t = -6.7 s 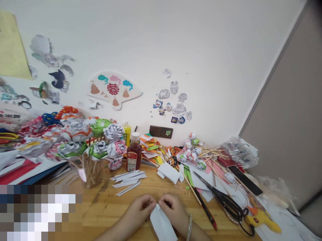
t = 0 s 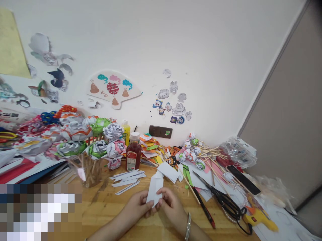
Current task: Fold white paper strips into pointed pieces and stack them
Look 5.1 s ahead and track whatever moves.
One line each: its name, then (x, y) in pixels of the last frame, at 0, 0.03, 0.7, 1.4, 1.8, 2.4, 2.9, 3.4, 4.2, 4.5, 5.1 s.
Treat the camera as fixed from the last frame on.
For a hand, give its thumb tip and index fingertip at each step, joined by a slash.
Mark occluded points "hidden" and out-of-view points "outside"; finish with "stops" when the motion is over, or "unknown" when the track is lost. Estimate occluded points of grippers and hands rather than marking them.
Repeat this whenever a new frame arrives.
white folded paper piece: (155, 189) (155, 190) (155, 190) (154, 191) (154, 191) (154, 191) (155, 192) (155, 192) (155, 194) (154, 187) (157, 200)
left hand: (158, 202)/(158, 203) (158, 202)/(158, 203) (159, 208)/(159, 201) (159, 209)/(160, 202) (160, 209)/(161, 202) (161, 210)/(161, 203) (161, 210)/(162, 203) (161, 211)/(161, 201) (155, 212)/(161, 201) (151, 199)/(154, 195) (151, 189)/(148, 192)
right hand: (160, 202)/(157, 196) (160, 202)/(157, 196) (158, 204)/(156, 199) (158, 205)/(156, 202) (159, 205)/(156, 201) (158, 208)/(156, 200) (158, 208)/(156, 201) (159, 205)/(156, 197) (157, 205)/(158, 190) (162, 194)/(162, 185) (161, 197)/(158, 198)

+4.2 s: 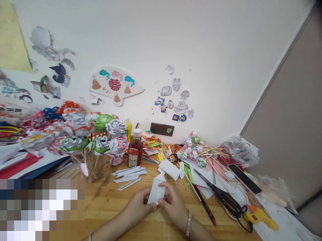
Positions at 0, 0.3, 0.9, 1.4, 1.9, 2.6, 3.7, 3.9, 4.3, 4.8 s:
white folded paper piece: (157, 190) (156, 184) (158, 196) (159, 209) (159, 212) (161, 223) (160, 220) (161, 215) stops
left hand: (157, 208)/(162, 197) (152, 195)/(155, 191) (152, 186)/(149, 188) (160, 196)/(151, 202) (157, 199)/(149, 205) (158, 211)/(153, 216) (159, 206)/(152, 210) (160, 200)/(151, 204) (159, 199)/(152, 205) (159, 196)/(153, 208)
right hand: (159, 201)/(160, 187) (164, 191)/(163, 182) (162, 194)/(159, 195) (158, 199)/(157, 195) (158, 200)/(157, 194) (157, 206)/(156, 207) (160, 196)/(159, 200) stops

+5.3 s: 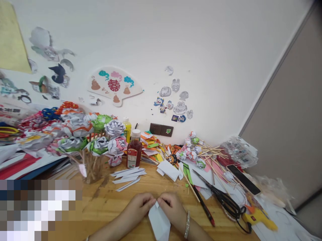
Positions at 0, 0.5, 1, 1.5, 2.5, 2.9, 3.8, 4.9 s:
white folded paper piece: (159, 222) (158, 221) (157, 220) (158, 221) (155, 223) (155, 224) (151, 225) (153, 211)
left hand: (158, 199)/(153, 211) (159, 200)/(153, 208) (158, 199)/(155, 207) (159, 198)/(156, 206) (157, 198)/(155, 205) (158, 199)/(155, 207) (155, 199)/(154, 209) (155, 191)/(150, 202)

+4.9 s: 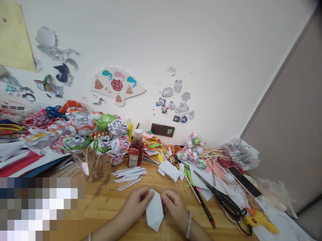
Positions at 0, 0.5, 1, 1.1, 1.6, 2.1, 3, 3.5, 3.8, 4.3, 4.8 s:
white folded paper piece: (154, 210) (154, 191) (155, 194) (155, 194) (156, 194) (154, 197) (157, 196) (157, 197) (156, 201) (156, 203) (158, 203)
left hand: (156, 191)/(152, 202) (152, 184)/(149, 191) (151, 186)/(153, 184) (152, 186)/(153, 184) (152, 186)/(153, 187) (153, 185)/(150, 190) (155, 190)/(152, 193) (156, 191)/(152, 194) (158, 197)/(156, 198) (158, 198)/(156, 203) (158, 199)/(155, 206)
right hand: (162, 194)/(161, 205) (162, 193)/(160, 197) (163, 191)/(162, 190) (163, 191)/(162, 189) (164, 190)/(162, 190) (164, 194)/(160, 193) (164, 189)/(162, 191) (165, 189)/(163, 194) (162, 193)/(161, 195) (159, 197)/(159, 198) (160, 197)/(160, 199)

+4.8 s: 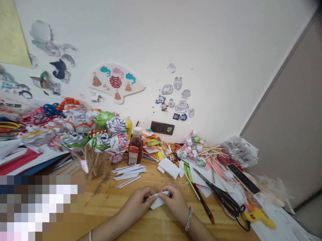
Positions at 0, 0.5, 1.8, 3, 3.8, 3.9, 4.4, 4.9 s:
right hand: (159, 194)/(160, 196) (161, 192)/(161, 194) (161, 192)/(161, 194) (162, 190)/(161, 191) (164, 188)/(162, 192) (165, 187)/(163, 192) stops

